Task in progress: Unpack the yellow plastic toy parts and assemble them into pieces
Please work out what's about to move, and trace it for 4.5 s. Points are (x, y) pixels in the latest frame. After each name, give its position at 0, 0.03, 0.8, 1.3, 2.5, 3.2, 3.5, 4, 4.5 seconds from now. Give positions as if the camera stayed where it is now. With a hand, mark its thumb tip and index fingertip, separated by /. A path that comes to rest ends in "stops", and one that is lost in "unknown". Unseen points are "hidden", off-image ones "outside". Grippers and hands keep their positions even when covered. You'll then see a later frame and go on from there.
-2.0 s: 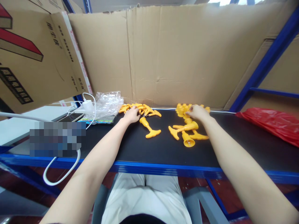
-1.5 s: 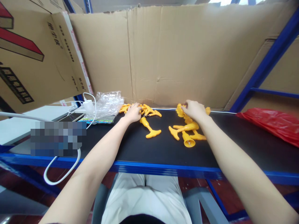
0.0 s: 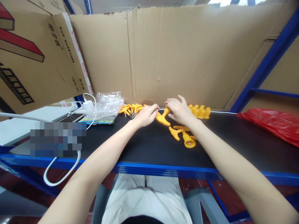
yellow T-handle with screw: (163, 120) (161, 119) (159, 114) (159, 114) (158, 114) (158, 115) (158, 114) (149, 116) (157, 115)
yellow bell-shaped base: (167, 111) (167, 111) (163, 113) (163, 111) (162, 114) (162, 115) (162, 114) (160, 112) (161, 116)
left hand: (159, 111)/(160, 112) (160, 112)/(159, 114) (158, 114)/(157, 116) (158, 111)/(156, 115) (155, 113)/(154, 116) (156, 116)/(155, 118) (157, 115)/(156, 117) (157, 112)/(154, 116) (157, 118)/(157, 118)
right hand: (169, 111)/(164, 109) (169, 112)/(165, 110) (161, 114)/(161, 113) (160, 113)/(160, 112) (162, 113)/(158, 112) (161, 116)/(158, 115) (161, 115)/(159, 114) (163, 111)/(157, 110) (161, 117)/(157, 115)

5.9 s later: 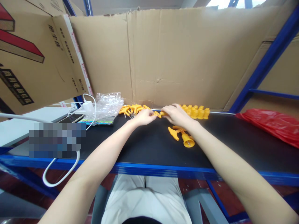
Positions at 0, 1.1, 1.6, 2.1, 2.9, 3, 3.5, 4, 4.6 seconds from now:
yellow T-handle with screw: (155, 113) (148, 107) hidden hidden hidden hidden hidden hidden hidden
yellow T-handle with screw: (173, 133) (173, 133) (173, 133) (173, 133) (173, 133) (173, 133) (171, 129) (159, 118) (158, 114)
yellow bell-shaped base: hidden (191, 127) (191, 127) (191, 127) (191, 127) (191, 127) (189, 128) (164, 116) (162, 114)
left hand: (156, 116)/(151, 120) (147, 111)/(150, 110) (144, 121)/(146, 115) (145, 120)/(143, 112) (145, 119)/(146, 111) (145, 118)/(146, 112) (149, 115)/(151, 111) (162, 120)/(162, 116) (156, 115)/(158, 115)
right hand: (165, 114)/(163, 114) (192, 113)/(195, 113) (192, 117)/(195, 113) (191, 117)/(194, 117) (195, 112)/(197, 110) (192, 109)/(193, 109) (180, 130)/(182, 128) (161, 118)/(161, 117) (162, 114)/(162, 113)

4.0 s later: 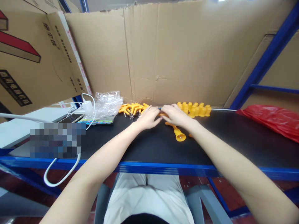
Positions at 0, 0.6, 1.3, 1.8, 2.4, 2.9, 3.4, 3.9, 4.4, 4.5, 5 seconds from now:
yellow T-handle with screw: (159, 116) (158, 112) (157, 112) (157, 111) (148, 110) (143, 106) (143, 105) hidden hidden hidden hidden
yellow bell-shaped base: (164, 114) (162, 112) (162, 113) (162, 113) (175, 104) (195, 109) (200, 115) (199, 115) hidden hidden hidden
yellow T-handle with screw: (171, 124) (171, 124) (171, 124) (171, 124) (171, 124) (171, 124) (171, 124) (171, 124) (172, 124) (172, 124) (157, 120)
yellow bell-shaped base: (180, 136) (180, 136) (180, 136) (180, 136) (180, 136) (180, 136) (180, 136) (180, 136) (180, 135) (180, 135) (166, 121)
left hand: (162, 118)/(162, 114) (156, 114)/(158, 113) (154, 114)/(158, 114) (155, 115)/(159, 113) (150, 113)/(155, 109) (143, 111)/(146, 112) (144, 112)/(148, 108) (142, 116)/(147, 110) (147, 113)/(147, 110) (147, 114)/(147, 110) (152, 110)/(152, 107)
right hand: (161, 116)/(161, 115) (162, 112)/(162, 112) (161, 114)/(161, 111) (162, 115)/(160, 111) (175, 106)/(174, 103) (193, 112)/(197, 110) (200, 113)/(203, 110) (201, 113)/(203, 109) (175, 125)/(175, 125) (173, 127)/(173, 126) (166, 122)/(162, 120)

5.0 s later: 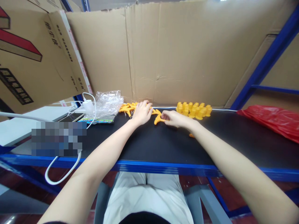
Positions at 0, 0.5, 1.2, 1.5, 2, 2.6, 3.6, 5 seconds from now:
yellow T-handle with screw: (158, 119) (159, 113) (157, 112) (157, 112) (157, 112) (156, 112) (146, 108) hidden
yellow bell-shaped base: (166, 121) (164, 113) (162, 113) (163, 112) (163, 112) (163, 112) (185, 104) (206, 114)
left hand: (153, 110)/(152, 106) (158, 113)/(157, 113) (157, 114)/(155, 116) (157, 114)/(155, 115) (156, 114)/(155, 116) (155, 114)/(155, 116) (149, 112)/(151, 113) (143, 112)/(145, 111)
right hand: (166, 122)/(163, 120) (163, 114)/(165, 114) (164, 114)/(164, 114) (164, 113)/(163, 112) (163, 114)/(164, 112) (163, 114)/(164, 112) (184, 104)/(185, 102) (204, 106)/(206, 105)

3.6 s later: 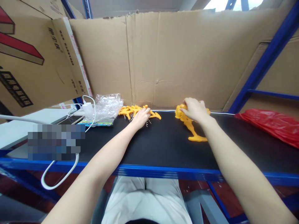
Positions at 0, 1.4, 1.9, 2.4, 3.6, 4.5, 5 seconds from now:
yellow bell-shaped base: (184, 107) (205, 118) hidden hidden hidden hidden hidden
yellow T-handle with screw: (197, 138) (197, 138) (186, 137) hidden (160, 118) (160, 118) (155, 118)
yellow bell-shaped base: (188, 124) (188, 124) (182, 124) hidden (162, 117) (163, 117) (161, 113)
left hand: (149, 115)/(150, 116) (143, 115)/(144, 114) (141, 116)/(144, 113) (142, 115)/(143, 112) (159, 119)/(157, 121) (158, 118)/(158, 119) (159, 114)/(156, 117)
right hand: (182, 108)/(184, 105) (203, 110)/(204, 109) (178, 122)/(182, 123) unknown

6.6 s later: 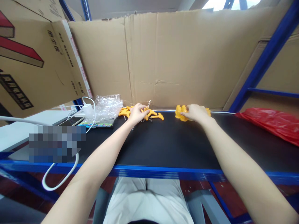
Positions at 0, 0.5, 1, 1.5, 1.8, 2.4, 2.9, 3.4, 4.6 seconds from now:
yellow bell-shaped base: (185, 114) (187, 116) (190, 119) stops
left hand: (149, 110)/(148, 109) (144, 112)/(147, 110) (144, 121)/(143, 112) (146, 117)/(143, 110) (142, 112)/(141, 108) (141, 113)/(142, 112) (139, 108)/(136, 102) (102, 117)/(90, 111) (144, 117)/(148, 116)

